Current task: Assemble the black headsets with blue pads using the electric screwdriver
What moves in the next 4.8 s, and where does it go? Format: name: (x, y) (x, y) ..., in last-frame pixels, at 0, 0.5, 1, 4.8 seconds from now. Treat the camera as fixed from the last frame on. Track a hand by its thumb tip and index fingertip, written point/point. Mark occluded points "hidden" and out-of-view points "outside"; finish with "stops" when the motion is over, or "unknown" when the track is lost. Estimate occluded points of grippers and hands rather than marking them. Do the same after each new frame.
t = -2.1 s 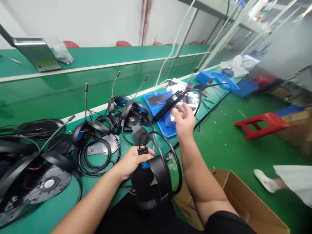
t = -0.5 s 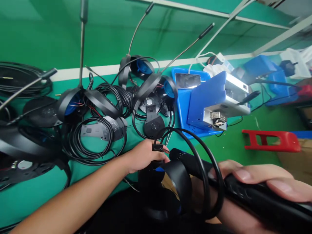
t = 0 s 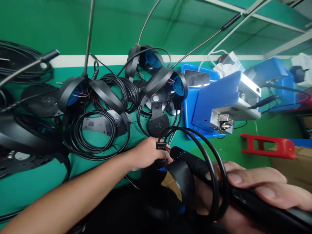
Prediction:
black headset with blue pads: (175, 179) (175, 178) (172, 175) (182, 184)
black electric screwdriver: hidden (240, 196) outside hidden
left hand: (171, 159)/(170, 155) (170, 159)/(169, 153) (178, 159)/(172, 153) (183, 160)/(176, 157)

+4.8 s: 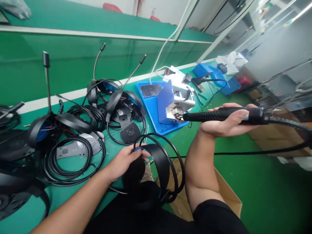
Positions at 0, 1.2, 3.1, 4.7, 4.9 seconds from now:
black headset with blue pads: (152, 170) (149, 153) (147, 155) (149, 150) (149, 150)
black electric screwdriver: hidden (175, 152) (191, 169) hidden hidden
left hand: (146, 151)/(146, 152) (137, 155)/(139, 147) (137, 153)/(136, 146) stops

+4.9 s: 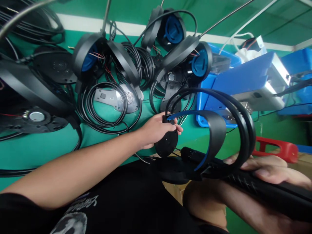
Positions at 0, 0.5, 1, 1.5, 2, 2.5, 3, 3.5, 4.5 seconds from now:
black headset with blue pads: (195, 136) (193, 137) (179, 111) (175, 114) (178, 111) (184, 113) (188, 113) (183, 109) (178, 110)
black electric screwdriver: hidden (267, 188) outside outside outside outside hidden hidden outside
left hand: (177, 130)/(175, 123) (178, 131)/(177, 123) (177, 113)/(167, 102) (173, 112)/(166, 101) (175, 113)/(168, 107) (174, 114)/(167, 106) (174, 117)/(168, 108) (171, 114)/(165, 106) (173, 113)/(167, 106)

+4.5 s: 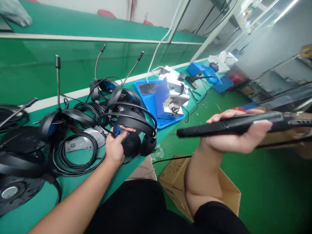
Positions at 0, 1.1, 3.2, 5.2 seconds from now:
black headset with blue pads: (131, 129) (129, 130) (147, 211) (226, 181)
black electric screwdriver: (229, 125) (170, 127) (221, 135) (155, 103)
left hand: (127, 132)/(123, 129) (121, 131)/(121, 131) (134, 162)/(131, 155) (81, 164)/(81, 161)
right hand: (266, 121)/(245, 114) (192, 119)/(183, 115) (256, 124)/(234, 121) outside/(245, 161)

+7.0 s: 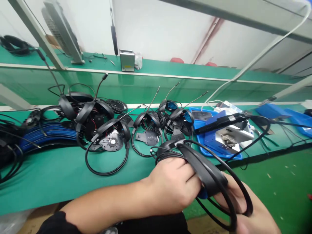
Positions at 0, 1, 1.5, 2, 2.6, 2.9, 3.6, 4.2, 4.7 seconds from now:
black headset with blue pads: (200, 172) (152, 57) (138, 78) (131, 88) stops
black headset with blue pads: (148, 130) (148, 130) (148, 130) (148, 130) (148, 130) (151, 136) (183, 149) (158, 172) (151, 177)
round black earcup cover plate: hidden hidden hidden hidden (151, 138) (151, 138) (160, 145) (174, 145) (173, 138)
right hand: outside/(204, 175) (160, 56)/(164, 58) unknown

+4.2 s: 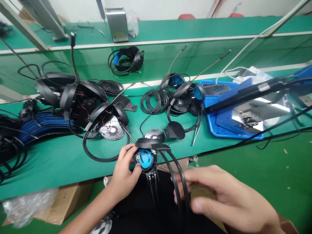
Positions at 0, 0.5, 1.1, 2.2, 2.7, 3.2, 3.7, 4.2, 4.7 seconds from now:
black headset with blue pads: (155, 162) (150, 164) (146, 159) (151, 159) (152, 160) (153, 159) (153, 160) (152, 161) (153, 159)
round black earcup cover plate: (175, 131) (173, 123) (152, 137) (162, 134) (163, 135) (165, 134) (160, 135) stops
left hand: (137, 162)/(139, 148) (133, 162)/(135, 147) (134, 160)/(135, 146) (137, 162)/(141, 156) (140, 164)/(141, 165) (139, 169)/(146, 168) (146, 170)/(147, 160) (149, 177)/(156, 176) (153, 178)/(154, 168)
right hand: (191, 201)/(174, 182) (174, 126)/(170, 122) (158, 141)/(160, 130) (167, 144)/(170, 129) (160, 149)/(170, 133) (171, 150)/(172, 136) (171, 154)/(161, 142) (166, 155)/(158, 146) unknown

